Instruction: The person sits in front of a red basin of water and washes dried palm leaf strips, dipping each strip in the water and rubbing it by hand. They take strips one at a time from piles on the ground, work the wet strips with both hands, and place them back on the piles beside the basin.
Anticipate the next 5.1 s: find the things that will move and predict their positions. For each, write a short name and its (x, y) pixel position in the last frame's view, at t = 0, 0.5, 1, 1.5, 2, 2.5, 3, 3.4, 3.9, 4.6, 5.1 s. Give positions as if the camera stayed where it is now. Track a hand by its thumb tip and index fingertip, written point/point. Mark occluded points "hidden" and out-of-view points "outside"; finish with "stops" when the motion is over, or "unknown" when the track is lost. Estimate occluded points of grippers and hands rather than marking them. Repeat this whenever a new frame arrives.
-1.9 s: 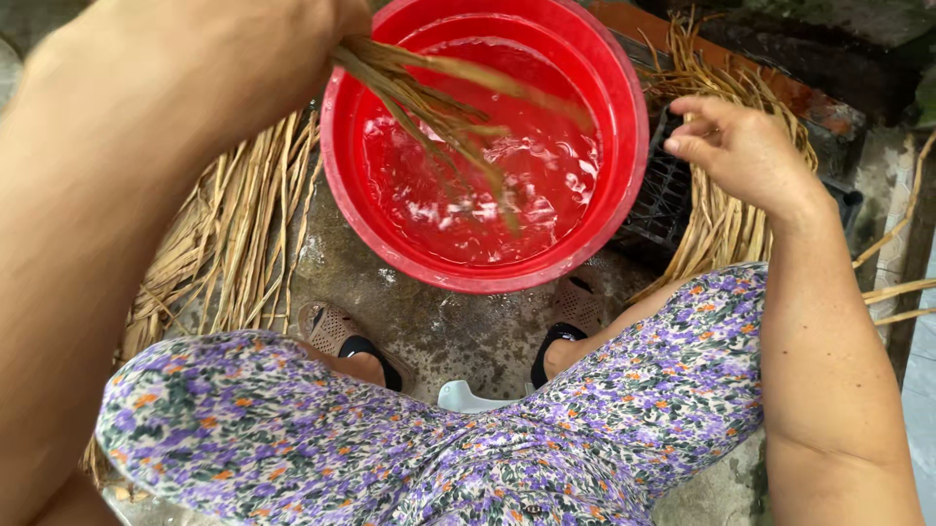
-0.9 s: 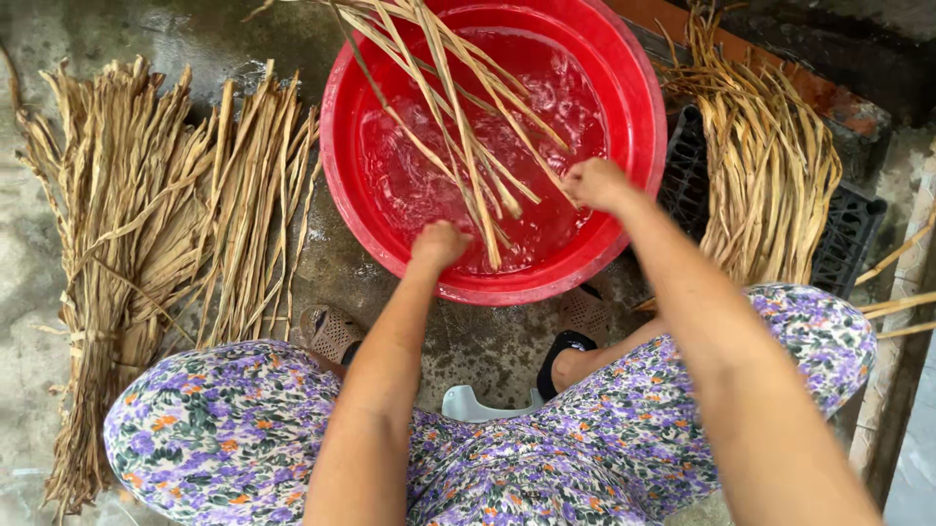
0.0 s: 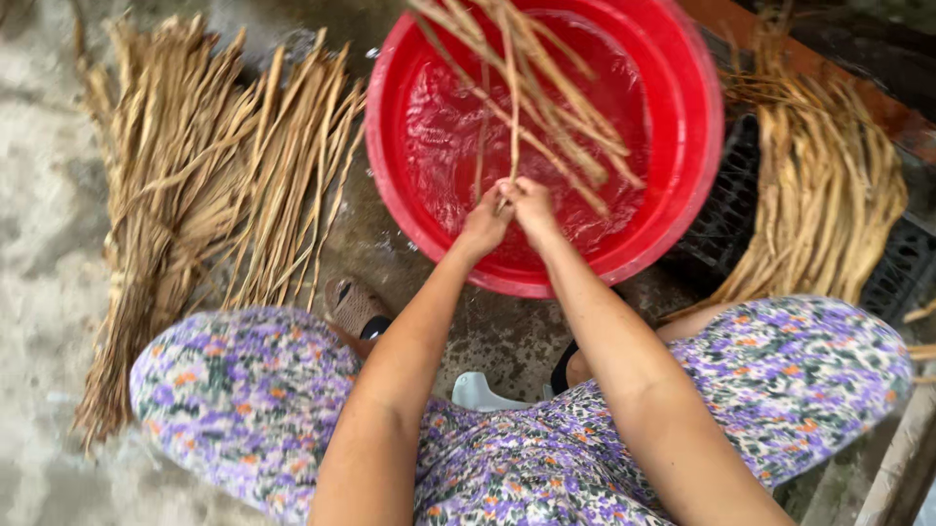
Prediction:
bundle of wet tan palm leaf strips: (513, 102) (595, 197) (522, 137) (361, 92) (423, 103) (482, 101) (487, 92) (512, 120) (484, 125) (354, 91) (443, 127)
left hand: (515, 201)/(503, 179) (485, 255)/(493, 248) (471, 225)/(471, 255) (259, 136)/(286, 137) (402, 183)/(417, 185) (448, 196)/(438, 170) (459, 186)/(465, 171) (471, 211)/(474, 221) (442, 214)/(445, 206) (321, 171)/(328, 179) (438, 217)/(443, 211)
right hand: (495, 173)/(488, 174) (630, 159)/(618, 163) (471, 186)/(452, 209) (623, 156)/(589, 164) (507, 201)/(512, 197) (444, 165)/(425, 173) (504, 161)/(497, 168) (510, 171)/(503, 177) (445, 202)/(441, 212) (489, 190)/(489, 197) (503, 198)/(495, 195)

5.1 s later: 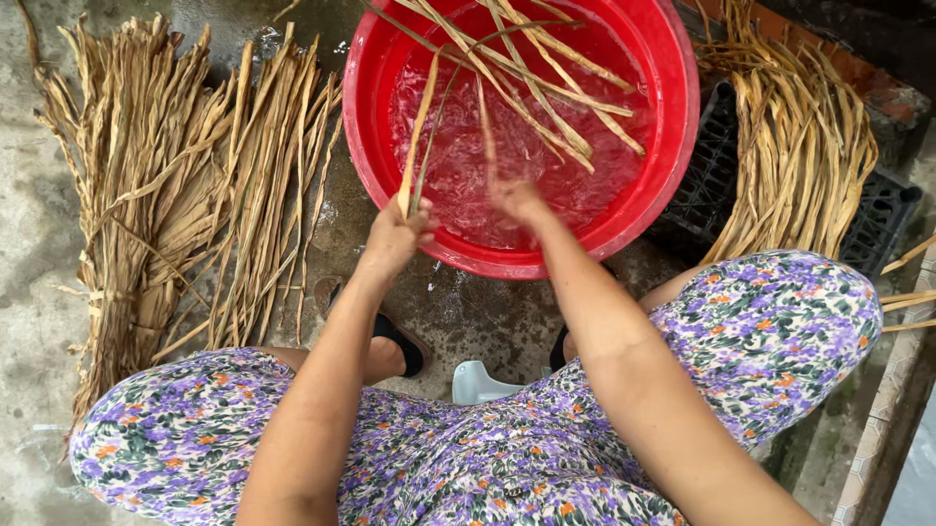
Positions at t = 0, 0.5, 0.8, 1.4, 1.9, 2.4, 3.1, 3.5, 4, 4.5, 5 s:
bundle of wet tan palm leaf strips: (421, 117) (442, 117) (451, 154) (431, 136) (204, 45) (405, 87) (433, 114) (436, 116) (247, 74) (392, 135) (424, 112)
left hand: (423, 209)/(428, 203) (434, 194)/(424, 185) (429, 219)/(430, 222) (422, 226)/(419, 232) (202, 142)/(232, 142) (426, 195)/(435, 183) (397, 221)/(408, 240) (406, 225)/(411, 241) (261, 163)/(282, 166) (423, 205)/(432, 204) (434, 197)/(438, 197)
right hand: (487, 186)/(479, 184) (436, 161)/(426, 170) (507, 146)/(494, 153) (438, 164)/(425, 181) (531, 114)/(544, 95) (457, 167)/(447, 172) (588, 137)/(572, 125) (484, 133)/(469, 150) (601, 90)/(579, 95) (467, 211)/(464, 222) (438, 172)/(432, 190)

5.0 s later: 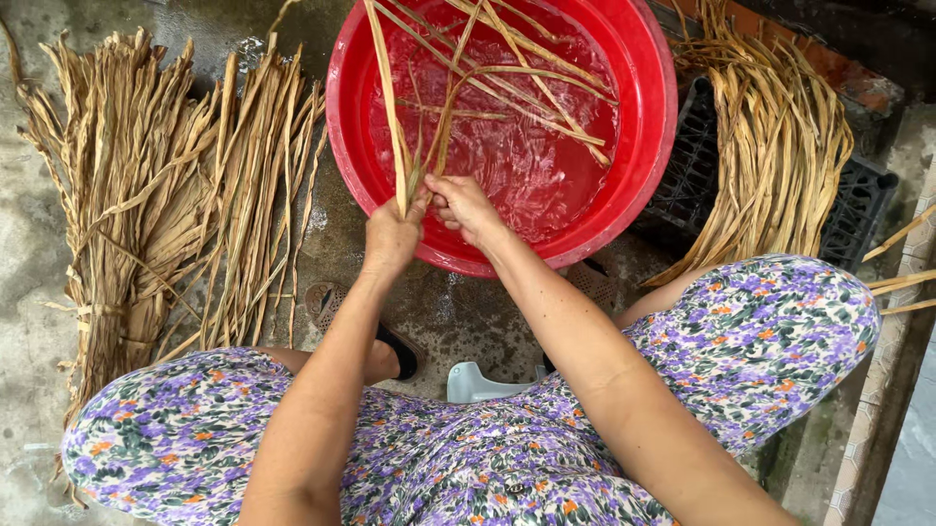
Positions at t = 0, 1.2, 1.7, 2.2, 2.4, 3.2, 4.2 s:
bundle of wet tan palm leaf strips: (409, 117) (324, 130) (316, 112) (238, 101) (310, 117) (370, 122) (330, 129)
left hand: (423, 200)/(427, 200) (274, 222)/(277, 217) (337, 176)/(347, 179) (264, 171)/(281, 164) (334, 172)/(347, 167) (414, 192)/(415, 193) (316, 203)/(315, 215)
right hand: (426, 176)/(421, 194) (624, 117)/(603, 126) (461, 192)/(469, 183) (582, 153)/(584, 137) (523, 151)/(521, 165) (409, 239)/(412, 219) (628, 110)/(591, 115)

